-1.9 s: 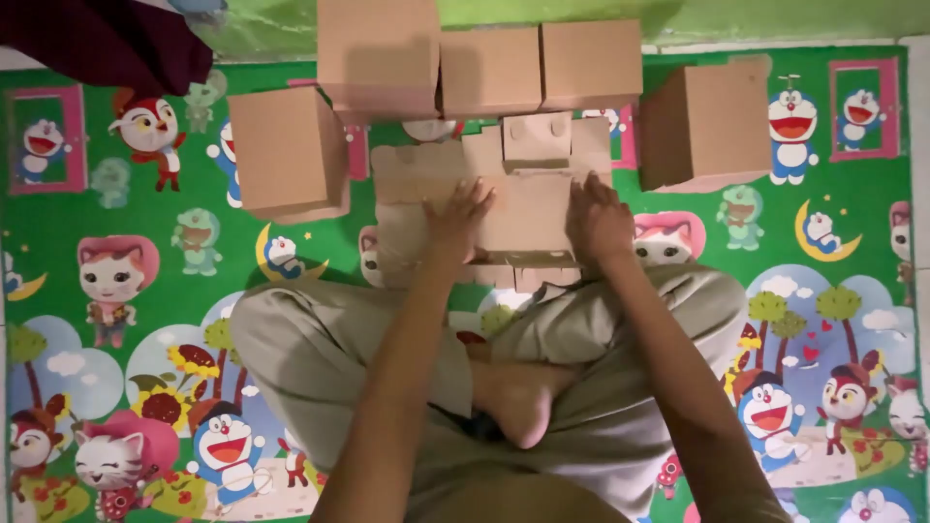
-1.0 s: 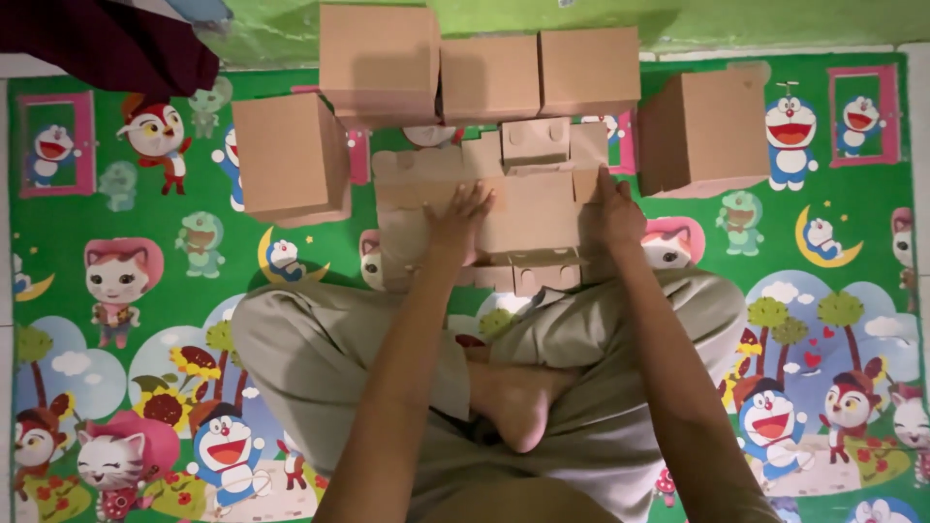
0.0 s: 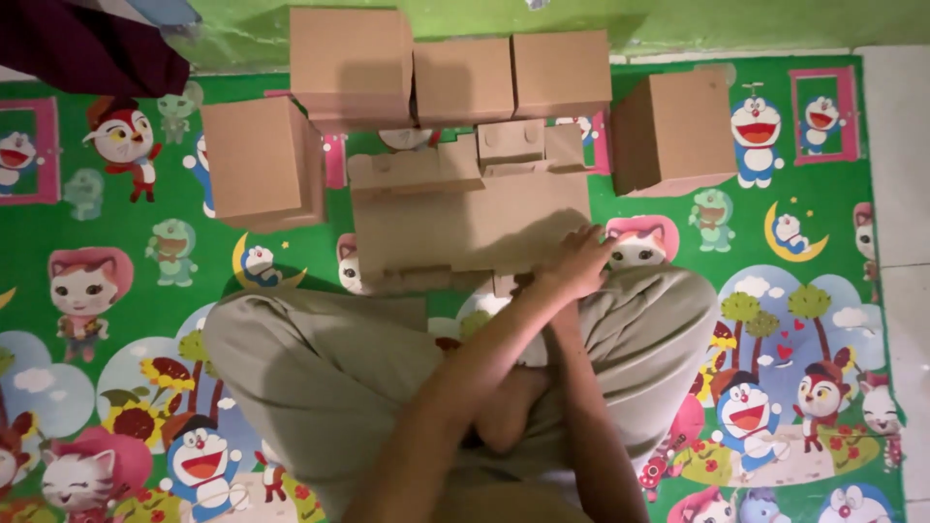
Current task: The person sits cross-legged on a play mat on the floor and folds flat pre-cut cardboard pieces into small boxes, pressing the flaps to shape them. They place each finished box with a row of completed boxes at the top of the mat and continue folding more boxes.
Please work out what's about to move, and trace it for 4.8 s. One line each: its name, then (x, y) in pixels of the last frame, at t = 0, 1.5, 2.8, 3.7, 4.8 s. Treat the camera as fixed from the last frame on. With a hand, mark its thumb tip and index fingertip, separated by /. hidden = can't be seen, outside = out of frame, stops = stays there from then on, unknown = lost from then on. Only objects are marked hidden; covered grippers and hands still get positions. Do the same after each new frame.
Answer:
brown cardboard box blank: (474, 225) (447, 274) (475, 215) (469, 204) (457, 209)
left hand: (606, 271)/(616, 241) (492, 320)/(485, 311) (407, 290)/(413, 285) (500, 297)/(493, 284) (487, 308)/(505, 285)
right hand: (546, 265)/(551, 269) (491, 313)/(496, 309) (612, 283)/(597, 272) (519, 286)/(520, 284) (493, 304)/(500, 302)

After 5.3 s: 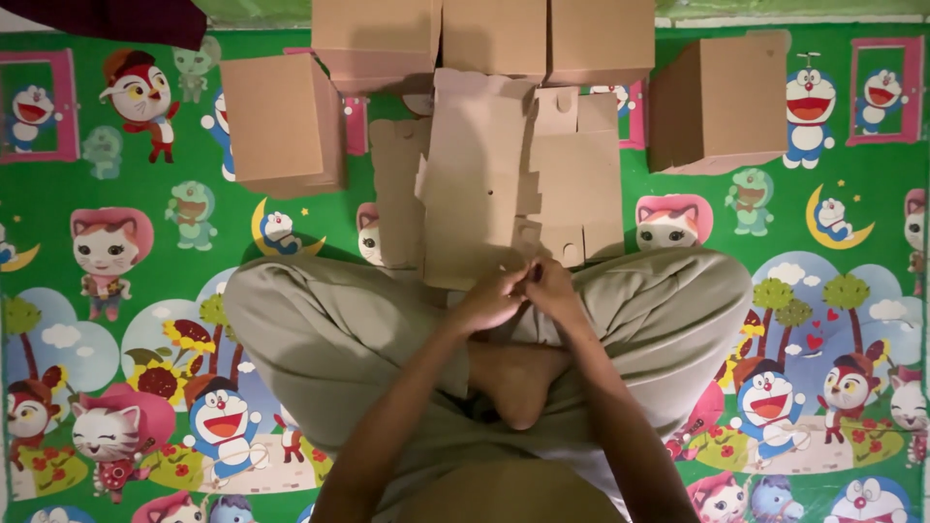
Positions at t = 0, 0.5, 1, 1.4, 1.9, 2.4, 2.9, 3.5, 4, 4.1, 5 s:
brown cardboard box blank: (478, 182) (475, 182) (481, 170) (477, 182) (460, 201) (455, 203) (459, 198) (459, 205) (458, 216) (459, 215) (461, 206)
left hand: (519, 298)/(530, 270) (426, 263)/(400, 217) (540, 170)/(508, 131) (510, 199)/(513, 195) (507, 237)/(508, 224) (509, 235)/(502, 221) (509, 232)/(504, 219) (508, 241)/(503, 228) (512, 255)/(502, 236) (511, 256)/(503, 237) (507, 247)/(503, 227)
right hand: (523, 284)/(527, 280) (510, 282)/(511, 282) (529, 237)/(532, 233) (534, 247)/(532, 241) (514, 237)/(520, 238) (511, 241)/(516, 245) (511, 234)/(515, 236) (511, 241)/(516, 241) (519, 250)/(517, 254) (524, 252)/(519, 266) (523, 240)/(518, 245)

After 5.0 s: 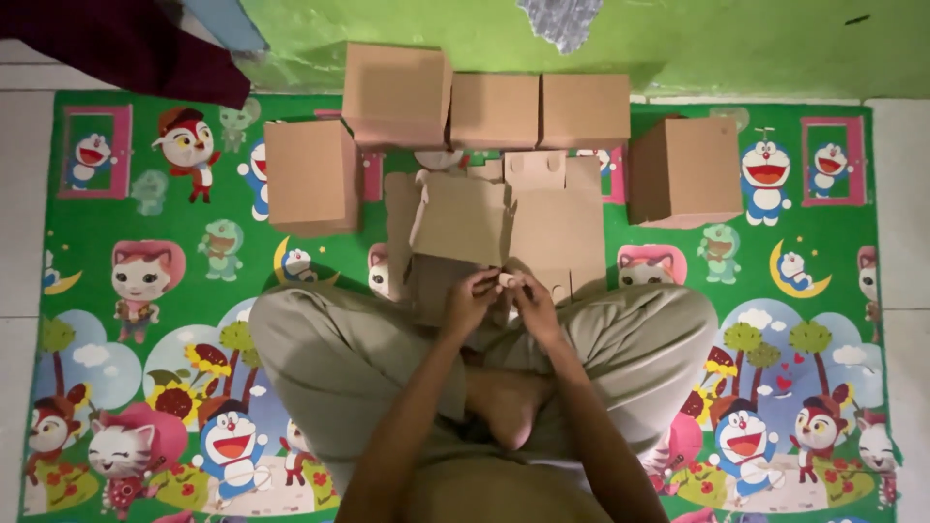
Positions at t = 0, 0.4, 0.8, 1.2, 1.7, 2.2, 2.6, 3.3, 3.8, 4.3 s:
brown cardboard box blank: (459, 251) (453, 251) (458, 253) (456, 248) (456, 250) (459, 259) (491, 267) (473, 245) (461, 246) (460, 248)
left hand: (499, 289)/(496, 272) (498, 285)/(493, 270) (500, 287)/(499, 275) (500, 281)/(488, 266) (492, 302)/(478, 291) (506, 332)/(505, 328) (510, 378)/(511, 337) (493, 294)/(496, 283) (475, 290)/(471, 287) (475, 289)/(469, 290)
right hand: (512, 282)/(508, 287) (505, 282)/(505, 279) (500, 282)/(508, 289) (504, 285)/(507, 283) (506, 268)/(510, 268) (515, 282)/(511, 264) (517, 220)/(511, 221) (525, 283)/(541, 294) (525, 279)/(531, 280) (517, 281)/(523, 280)

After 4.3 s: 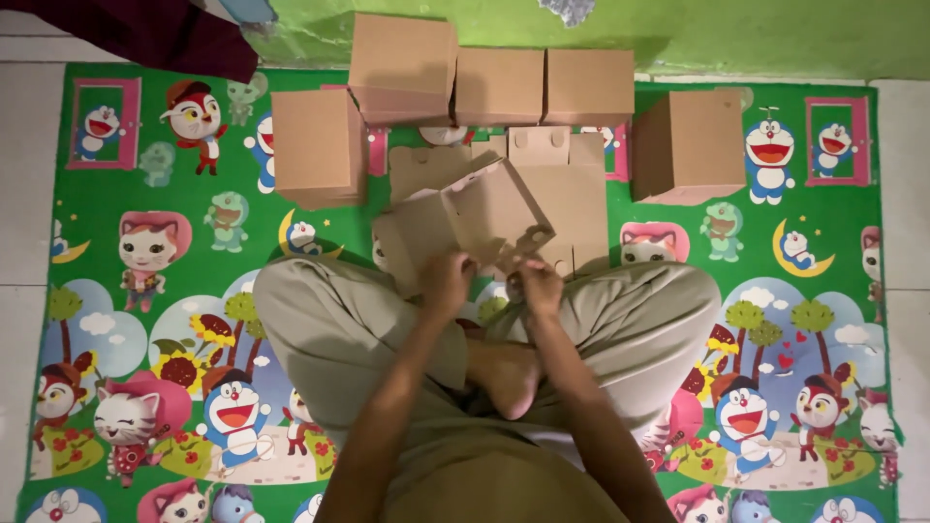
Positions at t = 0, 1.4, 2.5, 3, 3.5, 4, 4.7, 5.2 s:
brown cardboard box blank: (462, 228) (478, 227) (483, 216) stops
left hand: (476, 267)/(471, 269) (504, 265)/(507, 255) (444, 297)/(436, 261) (440, 282)/(442, 275) (457, 293)/(455, 295) (471, 299)/(468, 300) (484, 304)/(485, 298) (495, 303)/(501, 294)
right hand: (518, 263)/(524, 262) (525, 255)/(541, 261) (524, 269)/(545, 235) (461, 268)/(462, 275) (507, 296)/(503, 296) (502, 300)/(500, 292) (492, 317)/(488, 305) (497, 297)/(502, 294)

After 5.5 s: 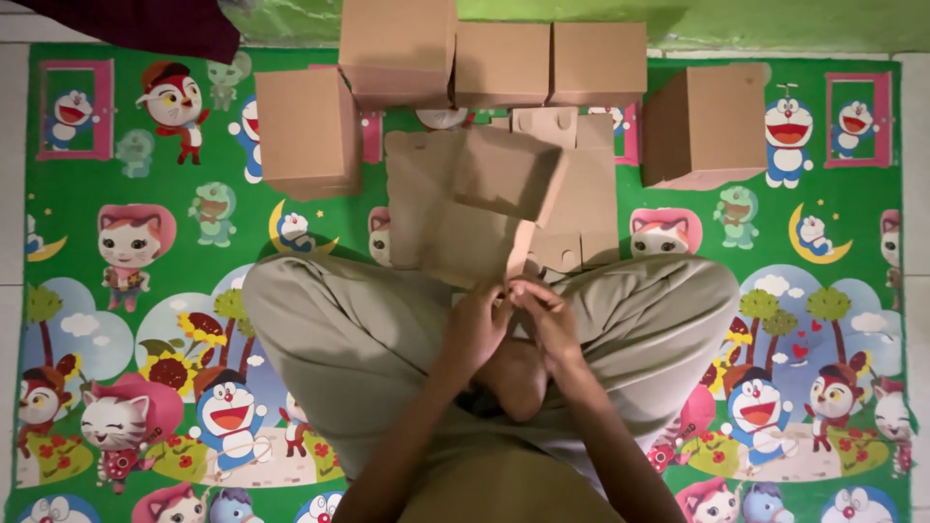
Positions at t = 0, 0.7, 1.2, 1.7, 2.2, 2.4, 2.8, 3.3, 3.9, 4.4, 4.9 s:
brown cardboard box blank: (494, 208) (531, 239) (529, 252) (489, 250) (496, 240) (494, 241) (494, 237) (487, 239) (483, 237) (480, 231) (500, 216)
left hand: (509, 301)/(504, 297) (500, 275)/(511, 278) (453, 263)/(462, 265) (524, 229)/(515, 238) (520, 231)/(514, 232) (521, 237)/(513, 236) (523, 243)/(518, 235) (517, 250)/(513, 234) (525, 244)/(508, 235) (509, 242)/(502, 246) (453, 219)/(433, 209)
right hand: (515, 285)/(512, 280) (549, 328)/(604, 271) (593, 262)/(601, 251) (544, 236)/(534, 217) (532, 235)/(532, 216) (544, 232)/(539, 226) (540, 234)/(539, 234) (528, 237)/(528, 230) (525, 248)/(527, 244) (513, 260)/(536, 240) (537, 208)/(556, 168)

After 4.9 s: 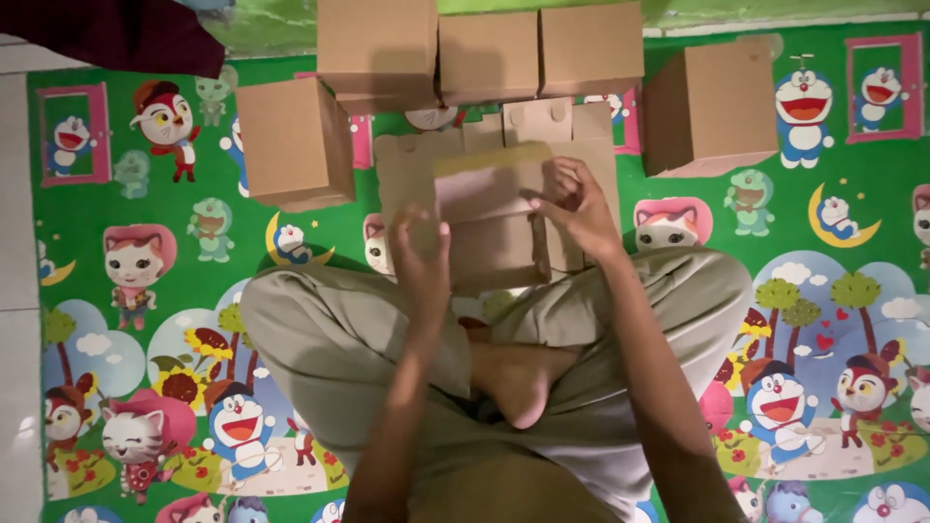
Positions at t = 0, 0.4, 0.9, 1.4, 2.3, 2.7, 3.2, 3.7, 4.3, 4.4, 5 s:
brown cardboard box blank: (494, 215) (492, 211) (485, 225) (481, 218) (492, 208) (495, 231) (492, 248) (490, 251) (497, 247) stops
left hand: (442, 222)/(422, 212) (442, 238)/(445, 231) (440, 282)/(431, 224) (476, 165)/(445, 159) (451, 177)/(424, 133) (438, 224)/(444, 179) (425, 250)/(420, 231) (468, 263)/(439, 247) (474, 264)/(444, 242) (471, 264)/(441, 243) (467, 250)/(450, 253)
right hand: (532, 205)/(551, 162) (540, 228)/(540, 214) (535, 270)/(541, 214) (508, 179)/(522, 172) (542, 166)/(543, 114) (546, 226)/(541, 176) (562, 281)/(528, 246) (538, 270)/(553, 239) (532, 275)/(550, 236) (534, 273)/(553, 235) (536, 266)/(552, 243)

